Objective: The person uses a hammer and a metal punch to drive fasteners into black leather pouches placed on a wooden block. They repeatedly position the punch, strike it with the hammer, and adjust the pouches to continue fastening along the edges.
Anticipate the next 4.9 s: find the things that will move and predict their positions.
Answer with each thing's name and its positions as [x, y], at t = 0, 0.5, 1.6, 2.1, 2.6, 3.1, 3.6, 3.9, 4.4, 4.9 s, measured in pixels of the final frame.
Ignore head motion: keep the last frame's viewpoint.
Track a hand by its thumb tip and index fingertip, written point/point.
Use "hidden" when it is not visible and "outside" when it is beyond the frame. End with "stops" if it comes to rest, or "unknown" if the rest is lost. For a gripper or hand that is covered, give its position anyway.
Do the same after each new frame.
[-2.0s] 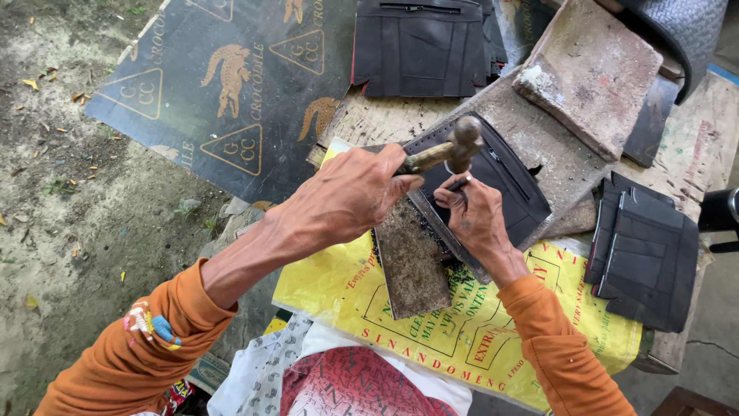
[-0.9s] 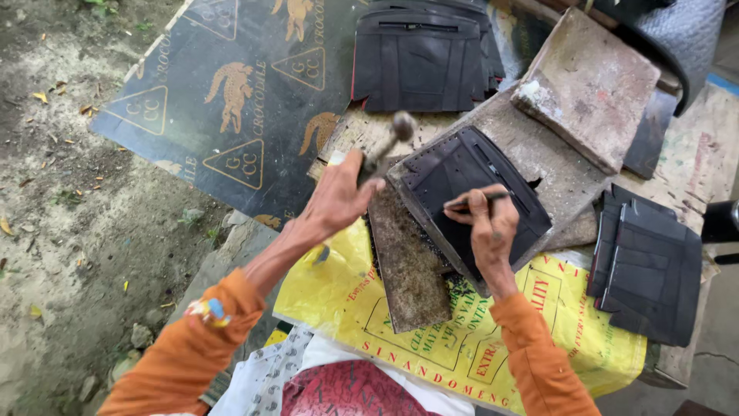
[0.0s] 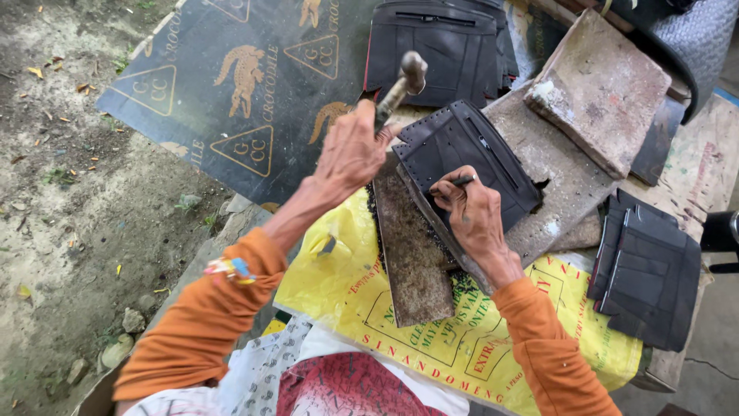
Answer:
ball-peen hammer with wooden handle: [383, 112] [365, 138] [399, 189] [398, 173] [408, 174] [428, 183] [407, 173] [424, 168] [420, 188] [410, 177]
thin metal punch: [454, 183] [450, 180] [468, 182] [460, 190] [455, 187] [460, 188] [464, 190] [454, 195] [467, 194] [475, 194]
left hand: [398, 126]/[371, 127] [386, 157]/[347, 160] [392, 204]/[369, 200] [399, 188]/[373, 191] [409, 194]/[379, 184] [429, 205]/[402, 195] [403, 196]/[376, 183] [427, 190]/[397, 174] [411, 211]/[384, 200] [398, 190]/[381, 185]
right hand: [444, 179]/[443, 185] [441, 178]/[441, 185] [457, 176]/[454, 183] [450, 187]/[448, 193] [444, 184]/[446, 194] [440, 190]/[445, 188] [450, 190]/[452, 197] [443, 193]/[448, 197] [455, 195]/[456, 198] [465, 185]/[461, 191]

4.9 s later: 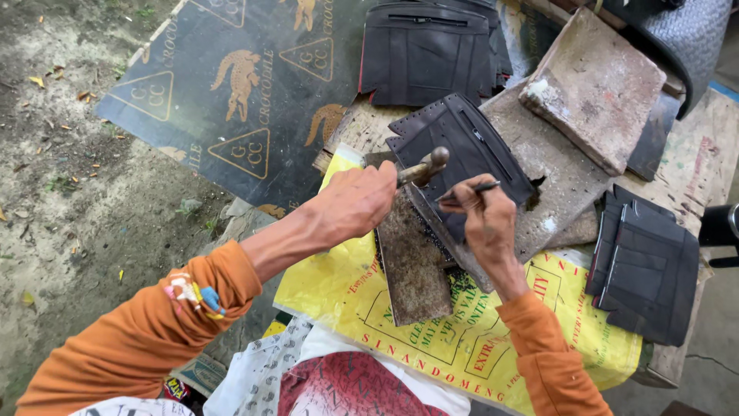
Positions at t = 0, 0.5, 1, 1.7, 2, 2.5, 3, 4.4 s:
ball-peen hammer with wooden handle: [404, 176] [382, 164] [436, 167] [449, 174] [402, 190] [402, 188] [425, 180] [399, 187]
thin metal punch: [469, 191] [459, 191] [457, 191] [452, 192] [469, 193] [463, 199] [456, 198] [469, 205]
left hand: [393, 189]/[376, 185] [383, 185]/[353, 182] [432, 191]/[399, 182] [442, 201]/[418, 187] [400, 208]/[373, 203] [400, 202]/[376, 201] [425, 199]/[400, 190] [396, 206]/[368, 202]
right hand: [459, 182]/[456, 188] [448, 190]/[448, 194] [446, 188]/[448, 194] [446, 196]/[445, 194] [454, 188]/[456, 195] [455, 196]/[454, 201] [447, 197]/[451, 202] [459, 203]/[459, 207]

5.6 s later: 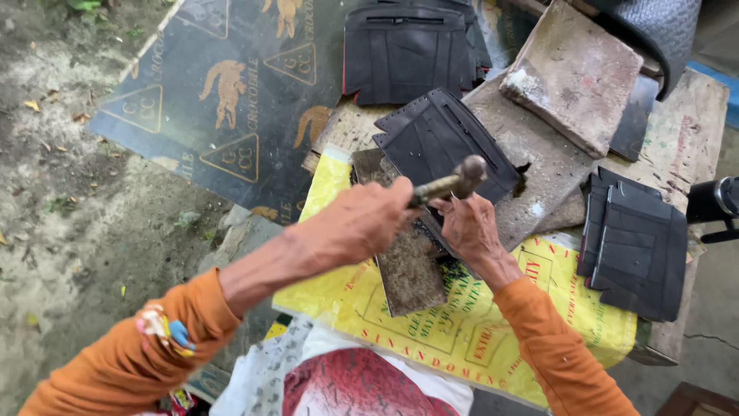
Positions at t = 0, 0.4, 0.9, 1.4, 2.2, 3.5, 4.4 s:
ball-peen hammer with wooden handle: [423, 193] [292, 150] [268, 154] stops
thin metal punch: [451, 199] [497, 198] [475, 175] [492, 189] [445, 201] [470, 179] [453, 186]
black leather zipper pouch: [446, 150] [446, 150] [436, 126] [438, 134] [437, 131] [434, 127] [424, 116]
left hand: [423, 208]/[406, 195] [310, 154]/[289, 150] [404, 166]/[394, 132] [416, 172]/[395, 140] [417, 173]/[394, 140] [414, 179]/[400, 144] [402, 169]/[408, 147]
right hand: [442, 196]/[438, 198] [496, 180]/[486, 189] [478, 166]/[469, 175] [491, 179]/[482, 183] [438, 213]/[444, 195] [466, 170]/[460, 176] [445, 183]/[443, 188]

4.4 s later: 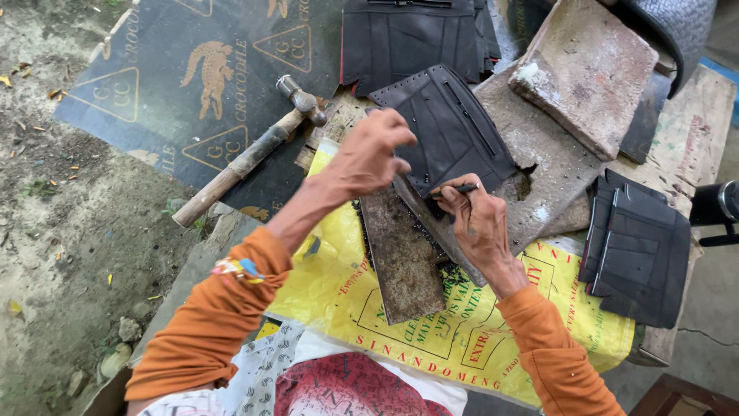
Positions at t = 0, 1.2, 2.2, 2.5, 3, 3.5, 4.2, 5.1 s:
ball-peen hammer with wooden handle: [254, 153] [357, 187] [474, 158] [428, 190] [398, 186] stops
left hand: [402, 169]/[408, 146] [374, 206]/[342, 203] [469, 188]/[442, 177] [427, 202]/[400, 196] [394, 202]/[375, 195] stops
right hand: [447, 187]/[444, 191] [430, 183]/[438, 186] [429, 196]/[435, 185] [436, 188]/[439, 181] [450, 184]/[449, 189] [444, 187]/[444, 190] [454, 192]/[451, 196] [448, 195]/[451, 199]

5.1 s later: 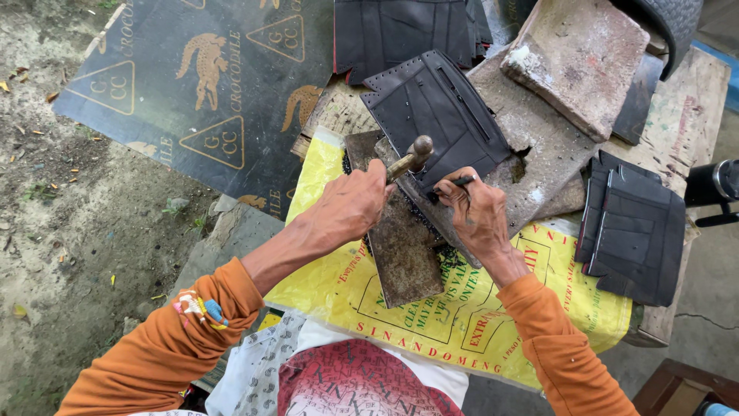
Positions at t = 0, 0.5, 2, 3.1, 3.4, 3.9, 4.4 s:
ball-peen hammer with wooden handle: [395, 170] [380, 152] [465, 91] [381, 159] [374, 156] [411, 159] [412, 158]
left hand: [393, 187]/[372, 185] [383, 176]/[358, 173] [465, 163]/[443, 147] [382, 179]/[353, 180] [377, 177]/[346, 176] [412, 180]/[382, 172] [416, 180]/[386, 171]
right hand: [444, 180]/[447, 185] [435, 178]/[444, 184] [442, 190]/[443, 183] [443, 170]/[446, 177] [438, 170]/[443, 176] [436, 168]/[440, 168] [436, 169]/[440, 171]

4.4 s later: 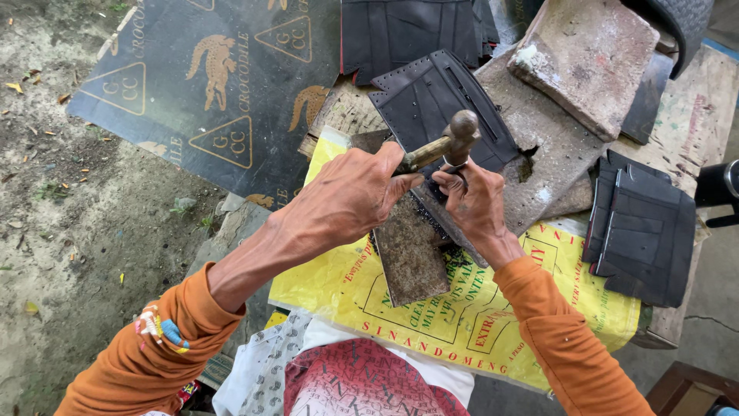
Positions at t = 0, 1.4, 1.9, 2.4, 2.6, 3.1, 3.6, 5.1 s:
ball-peen hammer with wooden handle: [415, 158] [271, 172] [267, 171] [267, 171] [267, 171] [267, 171] [267, 171] [331, 134]
thin metal punch: [448, 173] [430, 278] [531, 188] [520, 225] [521, 224] [503, 201] [460, 160] [438, 156]
black leather zipper pouch: [442, 113] [442, 113] [462, 135] [485, 164] [486, 154] [488, 156] [496, 147] [486, 153]
left hand: [418, 180]/[388, 171] [317, 167]/[299, 148] [404, 150]/[406, 125] [456, 126]/[459, 104] [453, 143]/[466, 123] [440, 156]/[457, 136] [437, 152]/[453, 135] [348, 156]/[322, 151]
right hand: [439, 169]/[443, 171] [436, 249]/[426, 271] [529, 174]/[517, 190] [526, 213]/[509, 225] [526, 213]/[510, 224] [500, 195]/[493, 196] [455, 154]/[449, 158] [429, 153]/[430, 159]

